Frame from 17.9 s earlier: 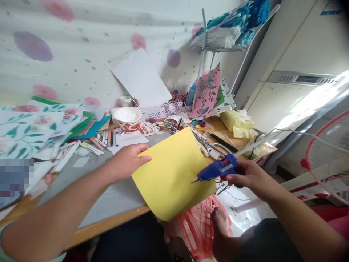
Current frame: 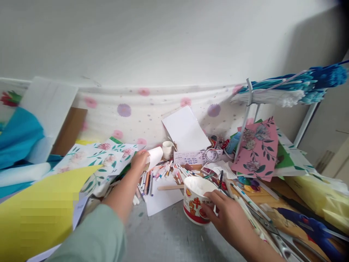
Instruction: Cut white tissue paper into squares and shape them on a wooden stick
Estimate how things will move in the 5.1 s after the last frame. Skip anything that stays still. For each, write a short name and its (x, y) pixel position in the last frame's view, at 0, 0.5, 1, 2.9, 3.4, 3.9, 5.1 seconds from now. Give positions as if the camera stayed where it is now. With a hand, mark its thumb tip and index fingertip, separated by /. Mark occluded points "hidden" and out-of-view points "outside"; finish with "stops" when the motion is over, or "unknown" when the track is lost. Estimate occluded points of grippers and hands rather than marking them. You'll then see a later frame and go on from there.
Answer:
red-patterned paper bowl: (200, 199) (199, 189) (201, 187) stops
white tissue roll: (154, 157) (152, 168) (153, 190) hidden (146, 227) (155, 227) (157, 215)
white tissue sheet: hidden hidden hidden (193, 199) (167, 206) (177, 196) (205, 205)
left hand: (148, 152)/(146, 151) (133, 175)/(139, 168) (126, 174)/(141, 174) unknown
right hand: (206, 204)/(204, 202) (202, 202)/(203, 200) (162, 203)/(160, 176) (222, 172)/(219, 170) (163, 208)/(158, 202) (175, 197)/(170, 198) (216, 181)/(220, 194)

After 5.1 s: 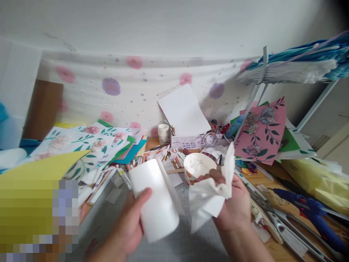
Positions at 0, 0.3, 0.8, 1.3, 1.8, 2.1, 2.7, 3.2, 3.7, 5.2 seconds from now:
white tissue roll: (154, 199) (141, 177) (152, 137) (152, 145) stops
white tissue sheet: (212, 193) (219, 171) (180, 184) (185, 188) (164, 247) outside (182, 243) (214, 255) (162, 227) (151, 237)
left hand: (153, 186)/(150, 178) (139, 166)/(140, 162) (153, 129)/(150, 128) (172, 157)/(171, 158) (157, 207)/(157, 191) (171, 232)/(171, 202) (137, 195)/(144, 186) outside/(214, 212) (203, 253)/(208, 258) (197, 226)/(183, 231)
right hand: (225, 167)/(229, 181) (237, 157)/(228, 150) (201, 167)/(196, 161) (201, 170)/(192, 168) (244, 210)/(230, 204) (217, 234)/(211, 207) (257, 239)/(239, 195) (262, 225)/(246, 190) outside/(200, 214) unknown

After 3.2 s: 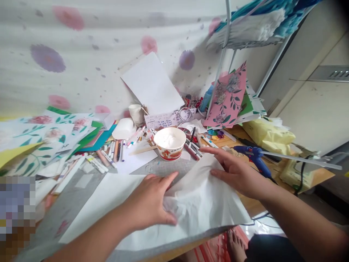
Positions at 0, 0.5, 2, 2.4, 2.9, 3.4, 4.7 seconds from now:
white tissue sheet: (174, 204) (129, 196) (115, 206) (115, 198) (167, 183) (156, 223) (151, 200)
white tissue piece: hidden hidden hidden (179, 195) (190, 200) stops
left hand: (177, 223)/(180, 174) (168, 205)/(171, 207) (161, 187)/(150, 194) (165, 198)/(166, 189) (158, 204)/(165, 165) (164, 221)/(175, 187) (164, 205)/(155, 207)
right hand: (212, 173)/(202, 150) (180, 209)/(166, 178) unknown

